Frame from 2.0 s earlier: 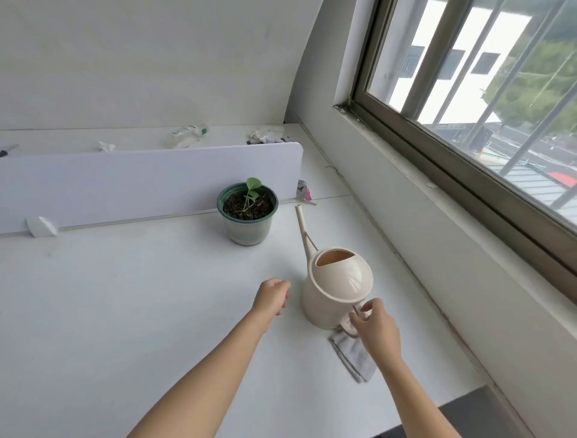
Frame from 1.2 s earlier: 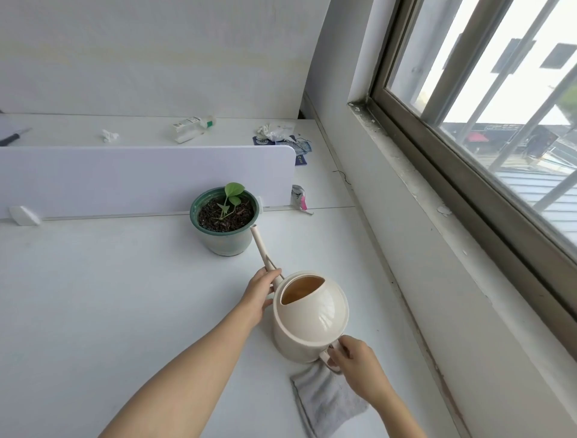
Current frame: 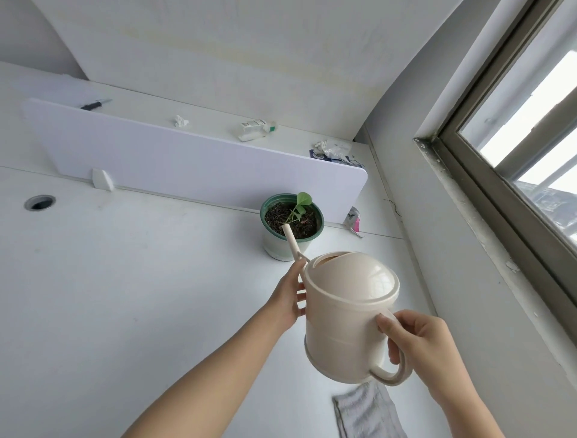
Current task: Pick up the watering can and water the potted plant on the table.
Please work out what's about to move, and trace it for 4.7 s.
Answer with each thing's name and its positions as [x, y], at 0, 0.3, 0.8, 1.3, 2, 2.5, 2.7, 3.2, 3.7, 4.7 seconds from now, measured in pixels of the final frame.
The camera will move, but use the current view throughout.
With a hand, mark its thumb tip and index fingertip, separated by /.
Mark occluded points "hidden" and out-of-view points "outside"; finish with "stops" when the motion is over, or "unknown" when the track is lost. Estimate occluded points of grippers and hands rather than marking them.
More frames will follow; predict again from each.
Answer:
cream watering can: [349, 316] [351, 317] [367, 312] [360, 313] [345, 313] [344, 356] [326, 356] [277, 350] [267, 351] [264, 355]
left hand: [307, 259]/[318, 266] [308, 259]/[316, 267] [330, 252]/[333, 263] [323, 256]/[324, 265] [306, 255]/[311, 268] [294, 302]/[301, 304] [277, 311]/[281, 307] [223, 320]/[227, 312] [210, 327]/[215, 315] [258, 215]/[252, 214]
right hand: [376, 314]/[387, 341] [374, 312]/[388, 339] [389, 311]/[403, 345] [381, 303]/[394, 334] [364, 311]/[380, 343] [377, 384]/[384, 405] [363, 390]/[373, 402] [319, 384]/[341, 392] [311, 376]/[328, 388] [328, 248]/[329, 234]

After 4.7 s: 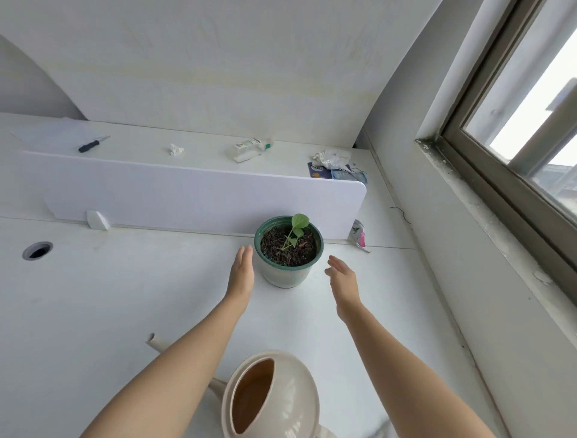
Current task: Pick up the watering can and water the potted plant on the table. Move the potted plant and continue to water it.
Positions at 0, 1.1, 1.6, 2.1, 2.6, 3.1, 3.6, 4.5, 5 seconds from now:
cream watering can: [270, 399] [270, 399] [270, 399] [270, 399] [274, 390] [280, 399] outside outside outside
left hand: [249, 247]/[245, 244] [257, 228]/[279, 230] [264, 234]/[264, 237] [128, 367]/[145, 360] [184, 364]/[190, 354] [174, 382]/[180, 356] outside unknown
right hand: [328, 274]/[329, 257] [324, 245]/[317, 251] [330, 236]/[333, 242] [354, 377]/[341, 376] [313, 422]/outside outside outside unknown

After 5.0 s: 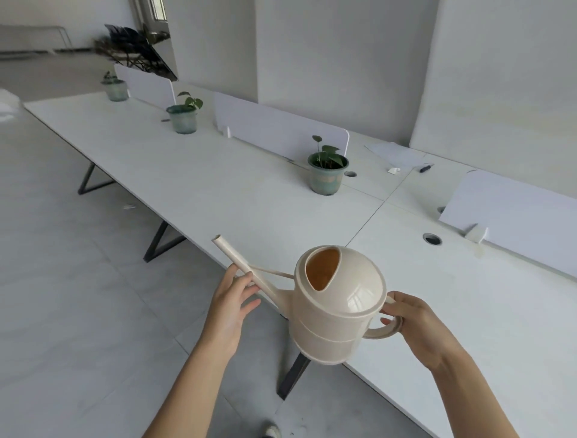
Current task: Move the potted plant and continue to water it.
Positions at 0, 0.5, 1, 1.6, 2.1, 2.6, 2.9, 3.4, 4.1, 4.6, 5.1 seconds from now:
cream watering can: [334, 303] [301, 240] [297, 228] [316, 225] [329, 222] [333, 217] [334, 216] [340, 217] [336, 212] [329, 234] [305, 239]
left hand: [251, 269]/[255, 257] [239, 202]/[244, 202] [251, 173]/[257, 172] [282, 162]/[287, 155] [304, 163]/[313, 164] [310, 162]/[317, 166] [311, 162]/[318, 167] [317, 163]/[321, 164] [312, 159]/[314, 158] [303, 171]/[309, 174] [270, 176]/[275, 172]
right hand: [378, 311]/[377, 313] [324, 223]/[322, 225] [296, 203]/[296, 207] [305, 191]/[301, 190] [313, 176]/[308, 176] [316, 165]/[312, 166] [317, 161]/[312, 162] [320, 162]/[319, 168] [315, 162]/[312, 162] [313, 191]/[309, 185] [300, 215]/[295, 213]

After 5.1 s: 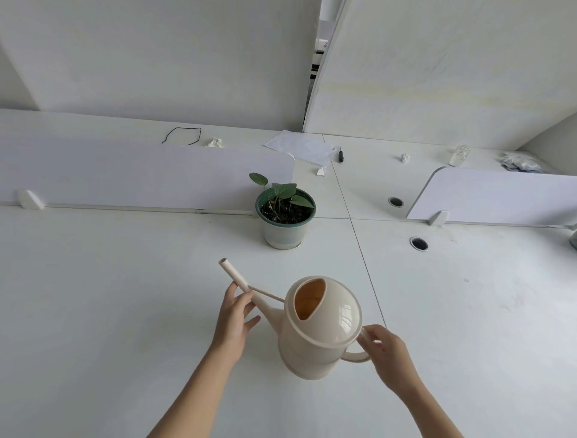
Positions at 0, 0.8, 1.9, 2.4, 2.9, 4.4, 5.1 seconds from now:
cream watering can: [318, 327] [273, 340] [269, 349] [269, 349] [269, 349] [269, 349] [274, 335]
left hand: [250, 289]/[246, 273] [191, 326]/[194, 315] [231, 232]/[233, 228] [252, 206]/[259, 206] [254, 203]/[264, 196] [186, 280]/[202, 277] [181, 341]/[177, 325]
right hand: [357, 336]/[358, 344] [315, 345]/[317, 353] [324, 240]/[319, 237] [315, 207]/[309, 203] [314, 203]/[307, 200] [345, 276]/[341, 265] [322, 365]/[318, 343]

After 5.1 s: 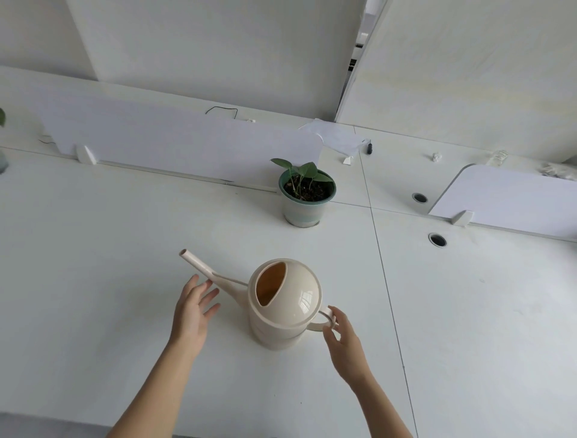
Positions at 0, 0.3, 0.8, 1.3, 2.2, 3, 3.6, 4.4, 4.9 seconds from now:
cream watering can: [283, 303] [284, 301] [284, 306] [266, 307] [93, 412] outside outside outside outside
left hand: [203, 283]/[200, 272] [208, 272]/[211, 263] [204, 277]/[209, 274] [157, 282]/[164, 276] outside unknown
right hand: [325, 326]/[324, 308] [322, 317]/[321, 316] [320, 316]/[323, 326] [314, 312]/[322, 325] [90, 411]/outside outside outside outside outside

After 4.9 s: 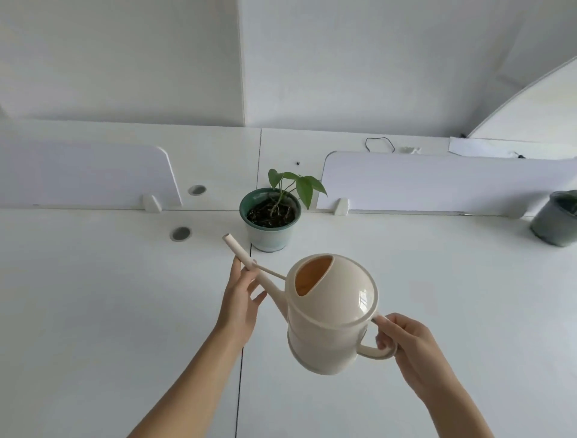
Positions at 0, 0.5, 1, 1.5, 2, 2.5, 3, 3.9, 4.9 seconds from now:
cream watering can: [329, 312] [328, 288] [314, 274] [320, 272] [336, 261] [313, 254] [317, 258] [330, 320] [245, 339]
left hand: [258, 266]/[251, 244] [278, 242]/[282, 228] [273, 235]/[278, 227] [285, 240]/[289, 235] [301, 226]/[306, 220] [281, 223]/[284, 218] [282, 226]/[285, 223] [273, 272]/[280, 268] [155, 317]/[166, 308]
right hand: [369, 320]/[387, 341] [372, 308]/[373, 317] [348, 292]/[343, 290] [341, 278]/[345, 279] [362, 271]/[358, 272] [335, 259]/[337, 265] [342, 263]/[336, 266] [388, 322]/[377, 341] [292, 333]/[299, 351]

